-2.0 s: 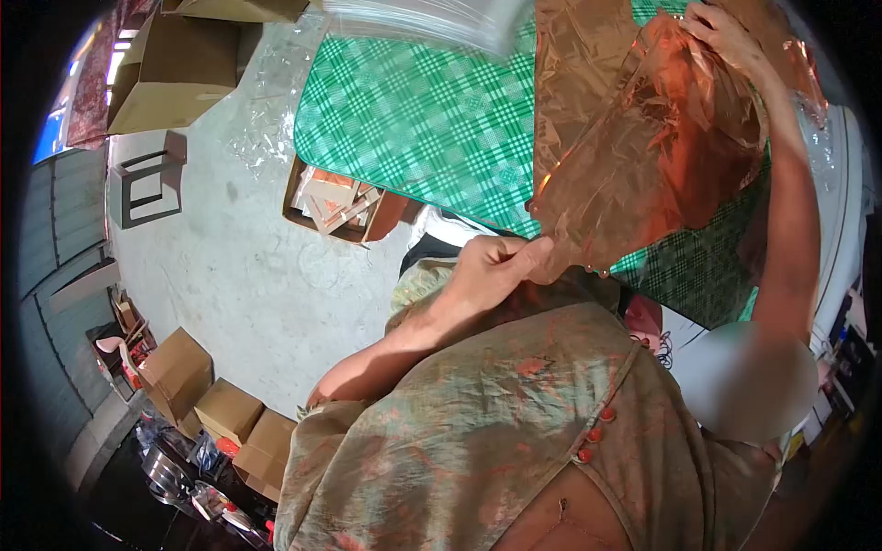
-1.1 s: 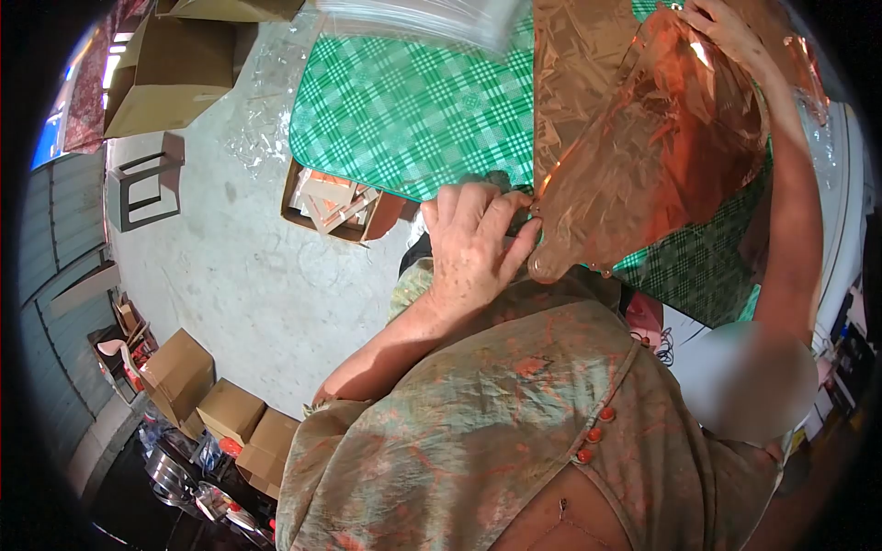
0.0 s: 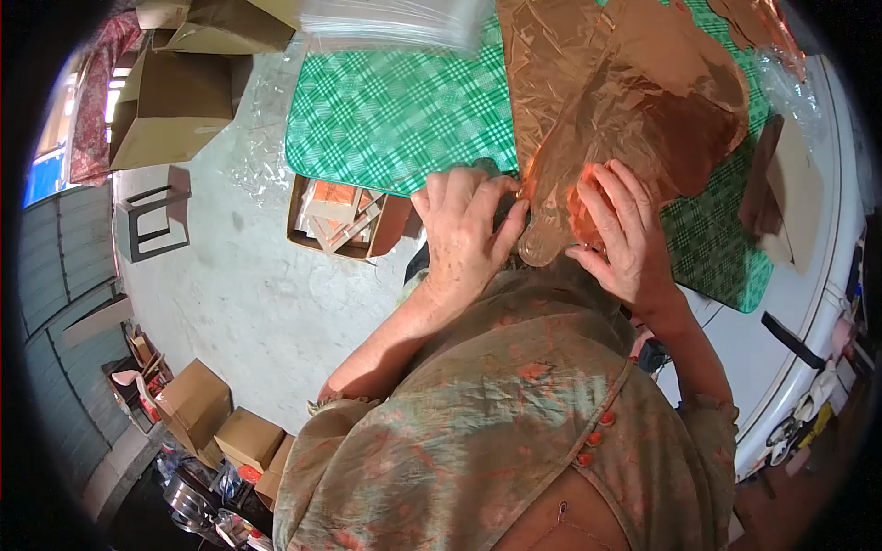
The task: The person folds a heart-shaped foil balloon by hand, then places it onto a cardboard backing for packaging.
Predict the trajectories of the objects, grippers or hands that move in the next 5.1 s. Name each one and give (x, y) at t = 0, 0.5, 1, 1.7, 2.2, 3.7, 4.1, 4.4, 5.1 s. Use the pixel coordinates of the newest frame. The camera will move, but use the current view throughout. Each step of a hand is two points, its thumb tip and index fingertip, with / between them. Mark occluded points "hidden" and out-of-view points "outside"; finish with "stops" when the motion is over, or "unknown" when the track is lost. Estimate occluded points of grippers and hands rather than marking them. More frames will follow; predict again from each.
copper heart-shaped foil balloon: (611, 113) (610, 110) (607, 105) (609, 99) (610, 96) (607, 107) (605, 105) (613, 104) (631, 94)
left hand: (517, 206)/(514, 186) (516, 204)/(514, 186) (525, 216)/(521, 187) (544, 204)/(527, 187) (538, 189)/(526, 181) (511, 194)/(498, 186) (516, 200)/(510, 186) (557, 184)/(560, 146) (605, 175)/(618, 116)
right hand: (574, 255)/(579, 187) (589, 225)/(583, 190) (603, 213)/(596, 191) (611, 214)/(597, 185) (610, 216)/(597, 187) (608, 232)/(595, 201) (604, 232)/(593, 201) (607, 234)/(595, 201) (629, 186)/(627, 153)

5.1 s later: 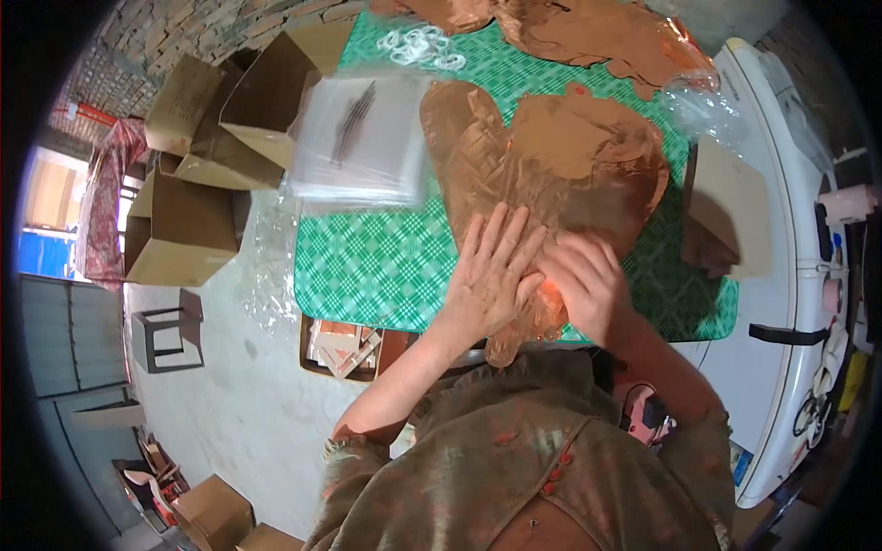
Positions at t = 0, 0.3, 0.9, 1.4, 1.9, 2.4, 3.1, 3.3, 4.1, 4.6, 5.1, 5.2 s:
right hand: (555, 282)/(545, 258) (528, 178)/(505, 163) (537, 158)/(528, 127) (531, 165)/(523, 133) (539, 158)/(517, 137) (539, 151)/(517, 133) (537, 165)/(536, 132) (535, 165)/(531, 128) unknown

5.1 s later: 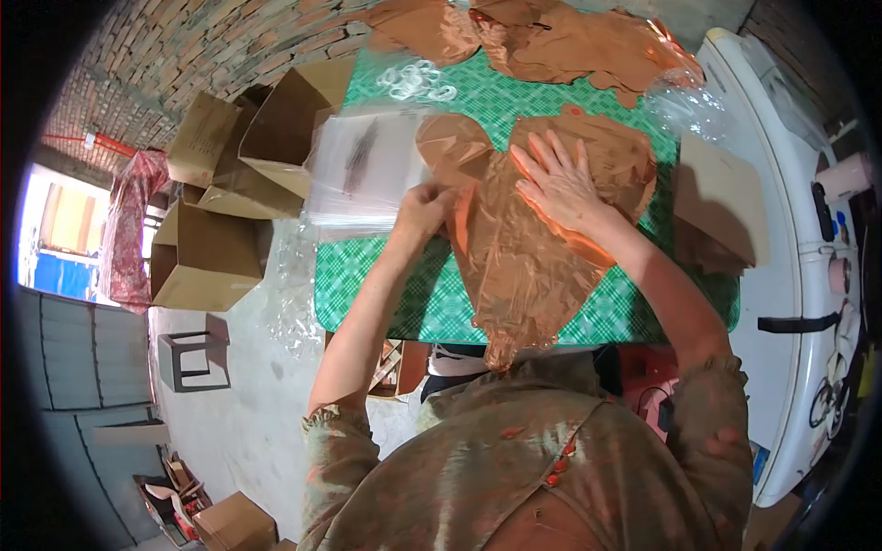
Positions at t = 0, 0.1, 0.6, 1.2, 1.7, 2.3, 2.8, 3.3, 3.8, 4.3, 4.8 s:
copper heart-shaped foil balloon: (531, 220) (531, 222) (534, 221) (530, 222) (527, 221) (533, 222) (556, 223) stops
left hand: (456, 189)/(459, 196) (455, 187)/(458, 194) (454, 190)/(458, 196) (456, 194)/(458, 193) (454, 191)/(459, 195) (455, 181)/(458, 187) (500, 185)/(509, 174) (483, 199)/(492, 168) (510, 207)/(507, 171) (524, 216)/(518, 177) (526, 219)/(518, 180)
right hand: (520, 184)/(516, 147) (527, 181)/(523, 140) (613, 212)/(605, 199) (604, 212)/(589, 191) (582, 214)/(573, 187) (512, 243)/(494, 213) (516, 239)/(513, 218) (564, 157)/(575, 129) (572, 169)/(571, 162) (572, 174)/(578, 165) (506, 189)/(494, 152)

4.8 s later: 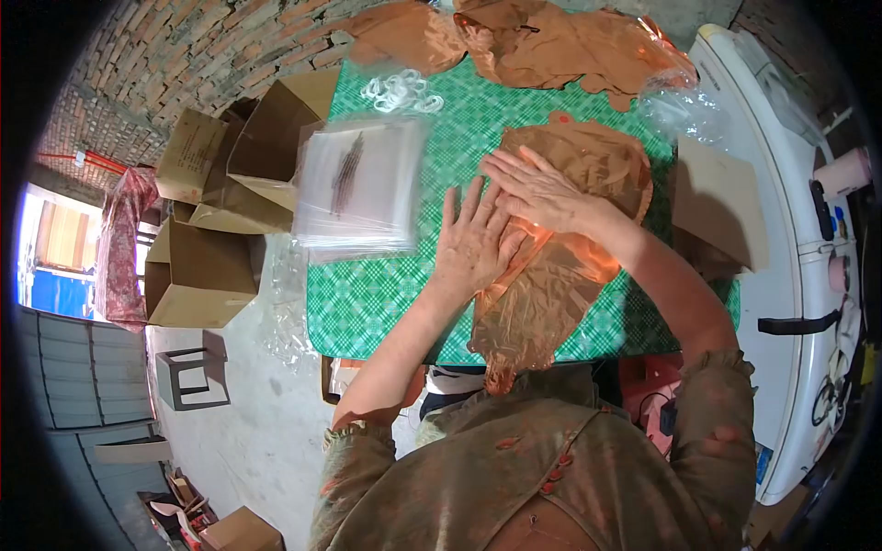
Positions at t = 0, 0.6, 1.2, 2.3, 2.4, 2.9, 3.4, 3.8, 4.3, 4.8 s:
copper heart-shaped foil balloon: (554, 241) (550, 249) (555, 245) (554, 240) (554, 240) (539, 236) (534, 234) stops
left hand: (520, 235)/(510, 194) (523, 245)/(517, 201) (537, 280)/(537, 221) (548, 254)/(548, 206) (547, 254)/(548, 206) (538, 248)/(534, 200) (513, 220)/(510, 183) (516, 225)/(510, 192) (519, 227)/(517, 186) (524, 229)/(519, 187)
right hand: (498, 204)/(484, 165) (506, 164)/(497, 129) (504, 164)/(494, 131) (518, 156)/(512, 148) (511, 158)/(510, 151) (471, 157)/(475, 149) (461, 171)/(461, 168) (470, 173)/(454, 141) (560, 125)/(576, 103) (568, 124)/(584, 127)

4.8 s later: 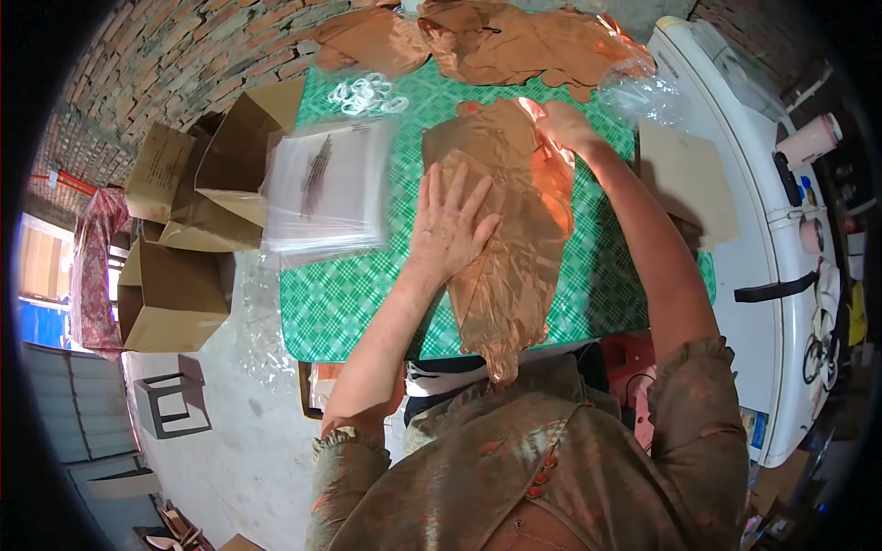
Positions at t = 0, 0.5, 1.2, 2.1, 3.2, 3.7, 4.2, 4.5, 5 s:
copper heart-shaped foil balloon: (502, 223) (490, 226) (489, 234) (483, 231) stops
left hand: (494, 218)/(486, 177) (497, 219)/(484, 180) (484, 220)/(473, 189) (475, 217)/(468, 183) (527, 227)/(521, 188) (520, 223)/(510, 183) stops
right hand: (531, 116)/(547, 120) (488, 93)/(495, 97) (534, 223)/(521, 187) (506, 274)/(499, 221) (499, 275)/(489, 238) (515, 312)/(506, 253) (535, 359)/(521, 313) (494, 204)/(489, 169) (474, 188)/(491, 148)

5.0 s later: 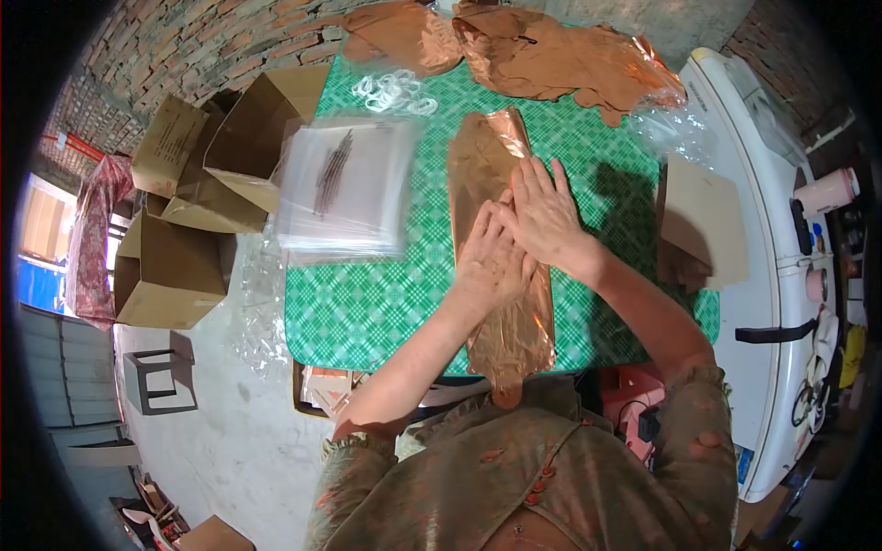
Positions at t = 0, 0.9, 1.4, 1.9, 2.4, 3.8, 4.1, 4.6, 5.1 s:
right hand: (498, 205)/(519, 165) (504, 188)/(510, 155) (518, 183)/(518, 151) (514, 155)/(520, 124) (508, 123)/(513, 116) (511, 210)/(509, 176) (520, 224)/(517, 180) (509, 155)/(513, 119) (550, 228)/(546, 190)

